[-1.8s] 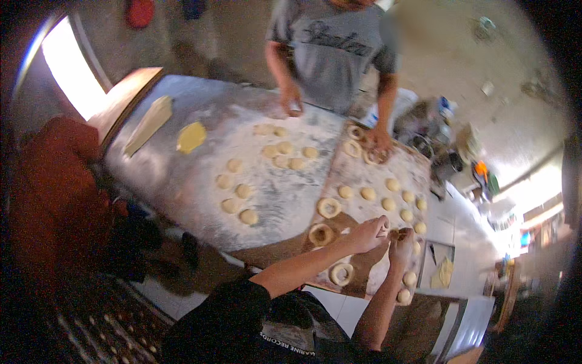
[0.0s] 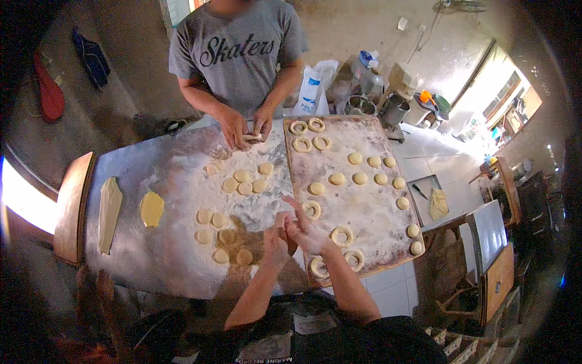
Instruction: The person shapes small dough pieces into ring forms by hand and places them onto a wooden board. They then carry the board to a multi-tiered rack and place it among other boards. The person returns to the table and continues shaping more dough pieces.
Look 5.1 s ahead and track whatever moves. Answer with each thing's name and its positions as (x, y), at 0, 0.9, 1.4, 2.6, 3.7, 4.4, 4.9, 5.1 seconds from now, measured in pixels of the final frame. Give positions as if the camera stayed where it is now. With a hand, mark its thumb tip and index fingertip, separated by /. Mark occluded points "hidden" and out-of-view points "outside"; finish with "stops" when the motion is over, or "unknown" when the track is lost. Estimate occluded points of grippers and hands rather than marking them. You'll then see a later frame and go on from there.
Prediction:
small pale dough piece: (289, 231) (345, 211) (331, 206) (334, 210) stops
small pale dough piece: (402, 203) (402, 203) (402, 203) (225, 199) (202, 218) (283, 239) (366, 236) (376, 237)
small pale dough piece: (412, 231) (412, 231) (412, 231) (246, 232) (247, 239) stops
left hand: (289, 222)/(287, 219) (343, 203)/(340, 196) (325, 214)/(315, 189) (254, 239)/(249, 230) (203, 226)/(195, 212) (278, 232)/(276, 229) (355, 233)/(354, 227) (368, 236)/(368, 226)
right hand: (313, 205)/(293, 204) (352, 195)/(339, 188) (331, 206)/(341, 181) (230, 199)/(233, 192) (208, 217)/(204, 196) (290, 223)/(278, 218) (368, 229)/(352, 224) (385, 233)/(370, 221)

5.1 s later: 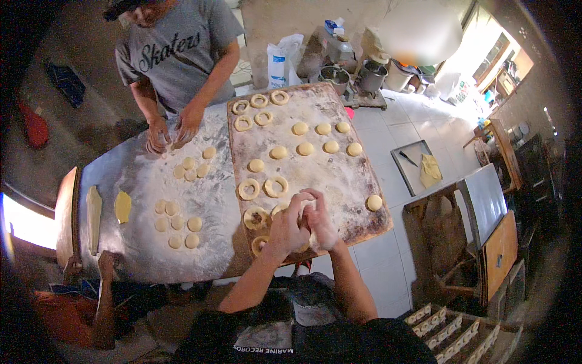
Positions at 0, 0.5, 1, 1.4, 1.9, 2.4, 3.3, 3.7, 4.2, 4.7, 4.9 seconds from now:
small pale dough piece: (307, 214) (338, 224) (330, 229) stops
small pale dough piece: (374, 202) (374, 202) (374, 202) (367, 196) (183, 192) (160, 209) (194, 222) (266, 212) (314, 195) (318, 203) (314, 206)
left hand: (307, 212)/(307, 201) (335, 209)/(333, 205) (324, 234)/(319, 202) (305, 228)/(297, 203) (188, 229)/(182, 220) (166, 214)/(164, 209) (193, 207)/(201, 208) (269, 201)/(269, 197) (311, 178)/(298, 166) (314, 211)/(303, 181) (297, 214)/(284, 186)
right hand: (320, 208)/(309, 194) (343, 206)/(341, 196) (334, 230)/(350, 206) (355, 196)/(366, 191) (191, 193)/(192, 185) (172, 206)/(172, 189) (200, 214)/(198, 194) (278, 192)/(267, 184) (318, 180)/(335, 164) (321, 207)/(335, 177) (305, 204)/(311, 177)

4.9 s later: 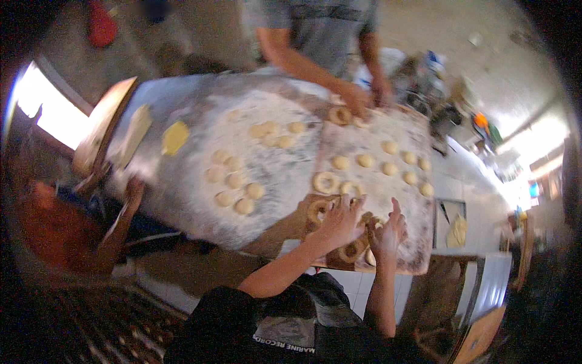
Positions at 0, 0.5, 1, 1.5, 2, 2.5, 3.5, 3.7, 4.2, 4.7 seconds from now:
small pale dough piece: (255, 191) (242, 188) (230, 180) (270, 190) (369, 204) (391, 204) (380, 202) stops
small pale dough piece: (244, 207) (244, 207) (244, 207) (244, 207) (244, 207) (244, 207) (249, 212) (237, 209) (225, 207) (237, 209)
left hand: (356, 226)/(358, 196) (242, 199)/(238, 188) (235, 179)/(228, 164) (273, 183)/(273, 175) (357, 187)/(356, 187) (386, 189)/(382, 184) (259, 222)/(252, 213) (241, 221)/(236, 218) (232, 213)/(230, 197) (236, 203)/(235, 193)
right hand: (366, 220)/(383, 199) (249, 191)/(256, 185) (239, 185)/(242, 165) (279, 177)/(281, 164) (380, 186)/(370, 174) (406, 186)/(394, 175) (262, 210)/(264, 199) (249, 213)/(250, 200) (241, 197)/(247, 176) (238, 202)/(243, 184)

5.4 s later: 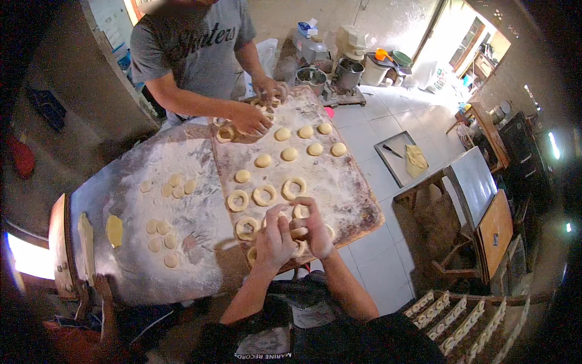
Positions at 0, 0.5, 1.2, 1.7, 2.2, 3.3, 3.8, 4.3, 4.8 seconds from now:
small pale dough piece: (296, 229) (346, 227) (350, 219) stops
small pale dough piece: (171, 259) (171, 259) (171, 259) (176, 259) (166, 257) (294, 210) (368, 206) (365, 212) (375, 206)
left hand: (284, 217)/(280, 204) (344, 211)/(339, 201) (343, 220)/(336, 195) (189, 266)/(181, 263) (174, 263)/(172, 258) (286, 202)/(283, 190) (366, 202)/(362, 192) (365, 208)/(359, 186) (257, 230)/(250, 211)
right hand: (311, 209)/(294, 200) (359, 209)/(350, 196) (353, 219)/(370, 194) (177, 258)/(178, 247) (173, 258)/(171, 241) (310, 191)/(302, 185) (379, 197)/(371, 186) (368, 208)/(387, 196) (261, 211)/(261, 203)

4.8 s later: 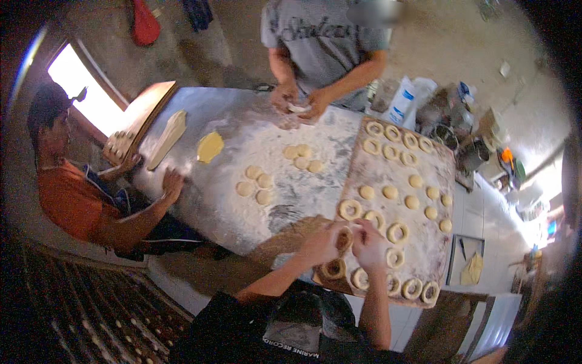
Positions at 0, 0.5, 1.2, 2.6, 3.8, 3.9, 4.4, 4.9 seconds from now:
small pale dough piece: (265, 197) (254, 199) (257, 206) (414, 258) (418, 262) stops
small pale dough piece: (245, 188) (245, 188) (245, 188) (245, 188) (241, 194) (238, 196) (250, 199) (379, 232)
left hand: (337, 244)/(344, 224) (252, 206)/(250, 201) (260, 206)/(259, 194) (411, 256)/(414, 232) (236, 200)/(235, 194) (236, 201)/(234, 192) (247, 195)/(245, 182) (368, 218)/(369, 216)
right hand: (355, 233)/(359, 226) (258, 204)/(263, 196) (267, 199)/(268, 187) (412, 257)/(432, 246) (242, 196)/(246, 187) (242, 193)/(246, 182) (262, 188)/(269, 178) (394, 218)/(378, 204)

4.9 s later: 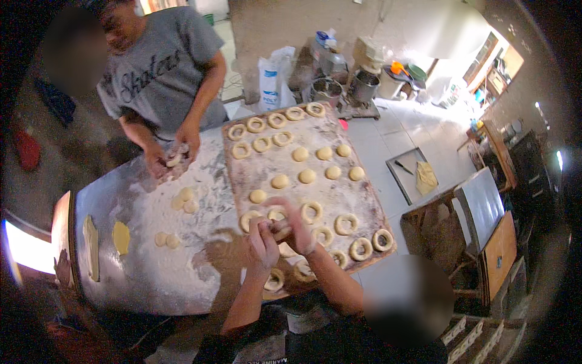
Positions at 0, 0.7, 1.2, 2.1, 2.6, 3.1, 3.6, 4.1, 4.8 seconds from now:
small pale dough piece: (280, 230) (380, 216) (370, 213) (371, 216) (371, 216) (371, 216) (371, 216) (371, 216) hidden
small pale dough piece: (173, 241) (173, 241) (173, 241) (176, 248) (187, 254) (271, 231) (339, 201) (339, 195) (340, 203)
left hand: (264, 224)/(265, 220) (376, 199)/(369, 192) (366, 217)/(361, 196) (175, 255)/(170, 252) (182, 256)/(166, 242) (256, 225)/(256, 219) (336, 196)/(334, 190) (332, 189)/(320, 171) (339, 231)/(345, 223)
right hand: (283, 212)/(266, 205) (388, 193)/(374, 187) (367, 215)/(387, 193) (180, 250)/(180, 238) (187, 249)/(183, 237) (273, 208)/(266, 201) (353, 185)/(340, 179) (338, 186)/(351, 165) (363, 235)/(356, 219)

